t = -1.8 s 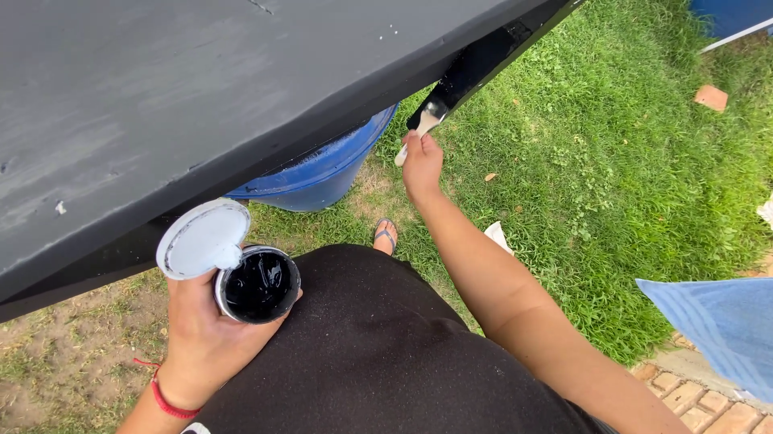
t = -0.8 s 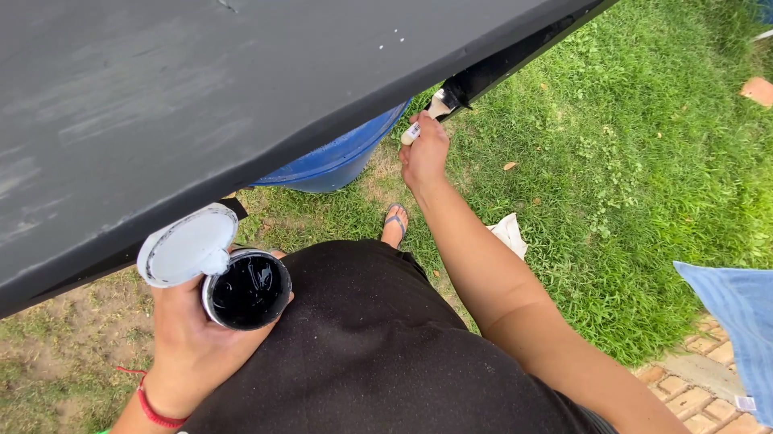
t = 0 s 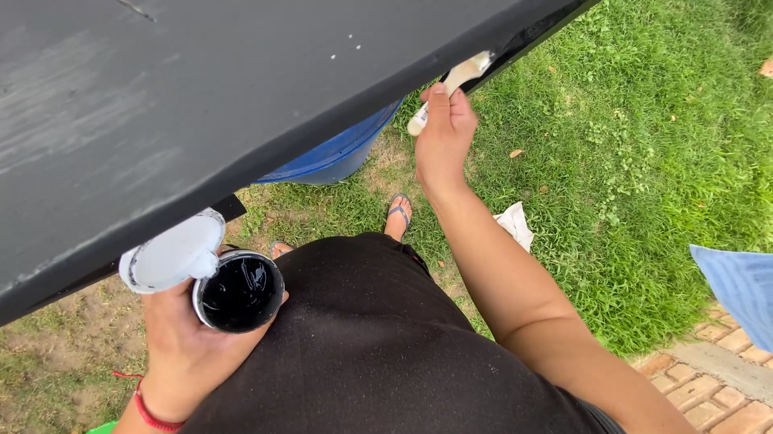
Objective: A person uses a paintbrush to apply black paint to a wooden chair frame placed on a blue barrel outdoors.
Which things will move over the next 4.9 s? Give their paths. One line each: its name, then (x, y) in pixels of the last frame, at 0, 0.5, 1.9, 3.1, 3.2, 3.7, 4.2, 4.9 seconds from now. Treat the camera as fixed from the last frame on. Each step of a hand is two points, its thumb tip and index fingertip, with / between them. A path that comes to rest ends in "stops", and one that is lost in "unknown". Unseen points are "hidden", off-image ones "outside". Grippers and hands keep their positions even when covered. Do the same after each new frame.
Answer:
paintbrush with pale wooden handle: (457, 78) (474, 71) (494, 77) (588, 24) outside outside outside outside
black paint jar with white flip lid: (238, 291) (235, 297) (185, 358) (231, 364) (230, 359) (261, 336) (272, 347) (279, 315)
left hand: (279, 295)/(235, 267) (280, 298)/(236, 272) (231, 355)/(167, 293) (242, 378)/(227, 311) (247, 374)/(221, 304) (282, 350)/(244, 279) (305, 349)/(262, 283) (313, 329)/(267, 273)
right hand: (437, 87)/(423, 100) (458, 77)/(435, 91) (474, 95)/(451, 117) (576, 60)/(538, 89) (632, 27)/(590, 75) (572, 1)/(518, 42) outside/(536, 4) (536, 8)/(499, 23)

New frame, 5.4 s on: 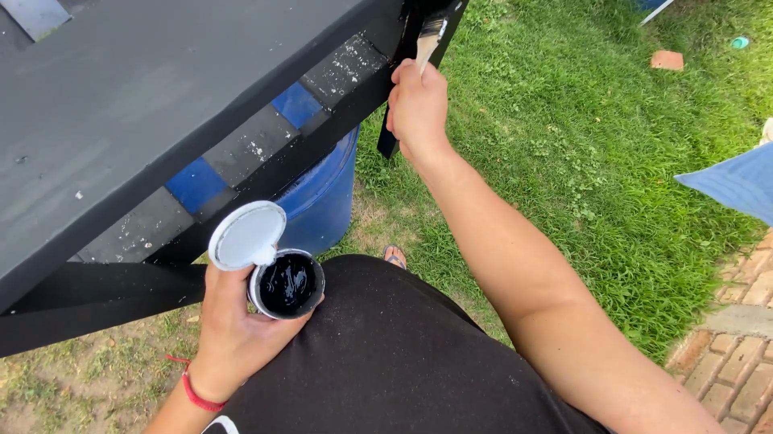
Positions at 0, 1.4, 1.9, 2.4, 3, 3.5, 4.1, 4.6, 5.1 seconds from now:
paintbrush with pale wooden handle: (425, 51) (431, 16) (421, 17) (411, 18) (422, 69) (404, 83) (386, 95) (387, 112) (377, 154)
black paint jar with white flip lid: (287, 285) (293, 266) (292, 269) (293, 267) (290, 265) (288, 264) (287, 264) (290, 260) (281, 276)
left hand: (315, 296)/(269, 243) (318, 279)/(278, 210) (319, 277)/(278, 210) (319, 278)/(279, 211) (313, 278)/(274, 211) (312, 275)/(271, 211) (310, 273)/(270, 218) (316, 267)/(273, 224) (314, 282)/(268, 241)
right hand: (409, 67)/(395, 81) (425, 26)/(408, 70) (419, 12)/(407, 42) (412, 14)/(401, 68) (422, 79)/(403, 115) (403, 90)/(374, 117) (381, 97)/(363, 106) (384, 108)/(370, 116) (374, 154)/(364, 159)

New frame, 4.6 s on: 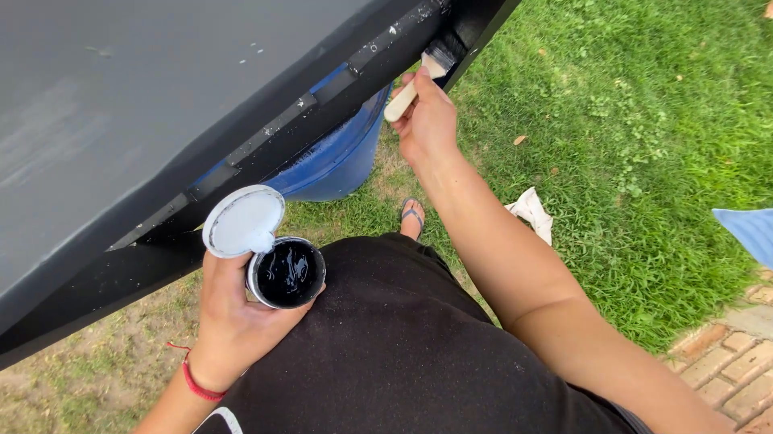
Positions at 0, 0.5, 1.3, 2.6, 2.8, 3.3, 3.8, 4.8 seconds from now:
paintbrush with pale wooden handle: (425, 76) (407, 117) (399, 129) (406, 131) (399, 134) (415, 119) (402, 134) (420, 112)
black paint jar with white flip lid: (286, 272) (278, 280) (267, 294) (250, 301) (251, 303) (257, 305) (247, 313) (252, 314)
left hand: (316, 280)/(269, 229) (315, 287)/(266, 236) (303, 300)/(259, 253) (291, 306)/(244, 258) (293, 308)/(244, 262) (300, 309)/(253, 263) (292, 314)/(242, 271) (295, 318)/(242, 267)
right hand: (422, 70)/(403, 78) (404, 117)/(391, 122) (395, 130)/(384, 138) (399, 134)/(394, 139) (389, 140)/(384, 142) (408, 119)/(400, 128) (397, 135)/(394, 137) (417, 108)/(405, 122)

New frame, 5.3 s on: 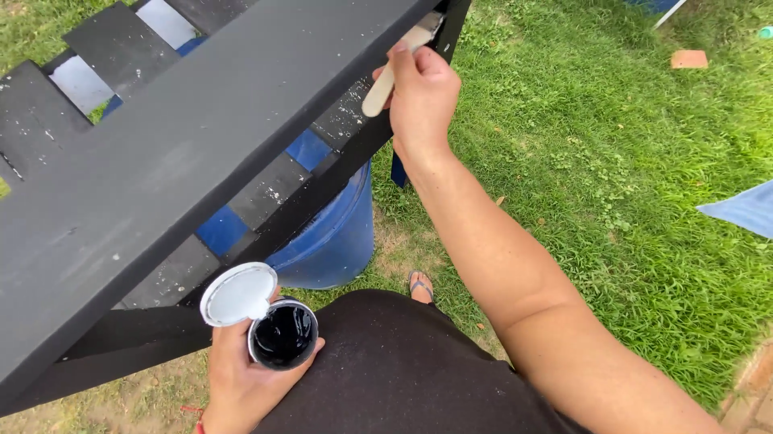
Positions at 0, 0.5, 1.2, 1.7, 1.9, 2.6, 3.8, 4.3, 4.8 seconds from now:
paintbrush with pale wooden handle: (405, 48) (394, 67) (409, 43) (484, 176) (496, 177) (622, 122) hidden hidden hidden
black paint jar with white flip lid: (283, 334) (279, 338) (284, 336) (289, 335) (301, 335) (321, 304) (503, 124) (515, 86) (523, 60)
left hand: (316, 345)/(273, 293) (312, 351)/(271, 295) (316, 347)/(277, 292) (321, 343)/(273, 299) (330, 342)/(284, 283) (352, 313)/(308, 269) (521, 149)/(484, 99) (554, 100)/(539, 47) (375, 150)/(251, 114)
right hand: (400, 43)/(387, 68) (406, 34)/(404, 56) (411, 49)/(419, 82) (488, 183)/(484, 203) (480, 184)/(490, 204) (576, 96)/(538, 109) unknown

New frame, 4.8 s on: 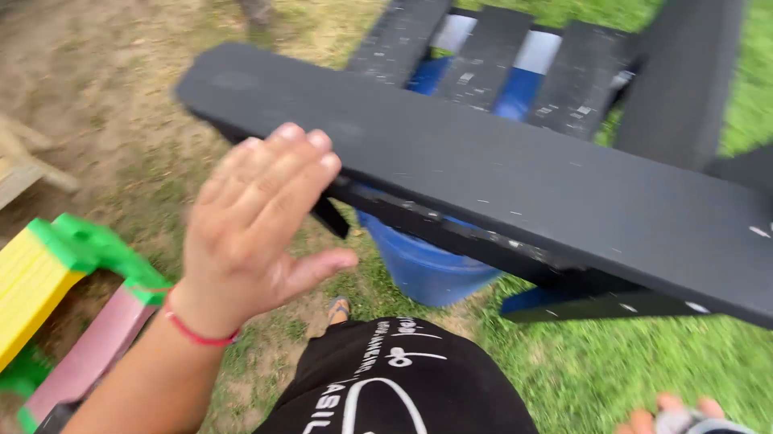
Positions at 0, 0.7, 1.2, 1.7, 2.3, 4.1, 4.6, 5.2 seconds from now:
black paint jar with white flip lid: (700, 426) outside outside outside outside hidden outside outside
left hand: (361, 268)/(342, 167) (529, 322)/(538, 196) (498, 315)/(509, 207) (545, 335)/(550, 190) outside unknown
right hand: (703, 395)/(665, 409) outside outside outside outside unknown

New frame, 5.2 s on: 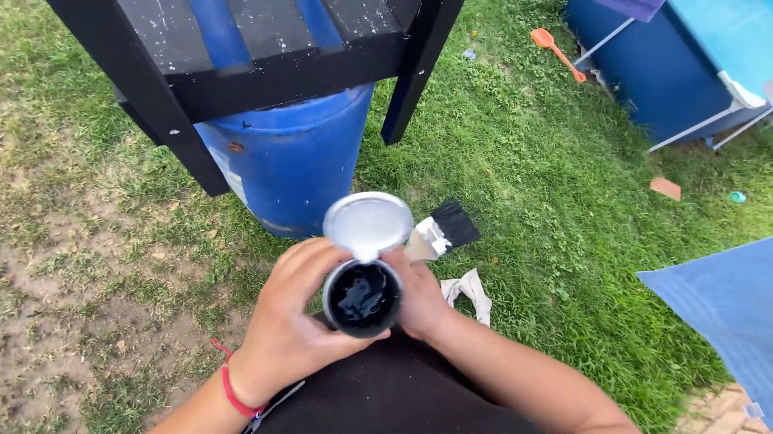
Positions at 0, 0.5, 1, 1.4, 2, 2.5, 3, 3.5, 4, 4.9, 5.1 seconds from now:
paintbrush with pale wooden handle: (422, 242) (470, 198) (479, 106) (439, 112) (399, 97) (349, 172) (409, 125) (394, 83) (309, 105) (327, 149) (230, 148)
black paint jar with white flip lid: (362, 297) (238, 343) (278, 287) (344, 201) (261, 196) (175, 222) (277, 166) (278, 146) (158, 178) (143, 170) (153, 153)
left hand: (389, 334)/(359, 260) (277, 362)/(223, 320) (317, 295)/(252, 261) (380, 202)/(339, 182) (298, 195)/(261, 168) (218, 235)/(195, 198) (310, 175)/(282, 140) (307, 157)/(264, 122) (192, 187)/(149, 151) (165, 182)/(120, 139) (167, 155)/(129, 117)
right hand: (387, 247)/(380, 285) (476, 210)/(458, 221) (486, 124)/(488, 106) (459, 128)/(459, 120) (428, 109)/(423, 95) (371, 181)/(367, 173) (433, 129)/(430, 124) (413, 95)/(418, 82) (349, 98)/(339, 94) (363, 135)/(328, 160) (258, 187)/(244, 136)

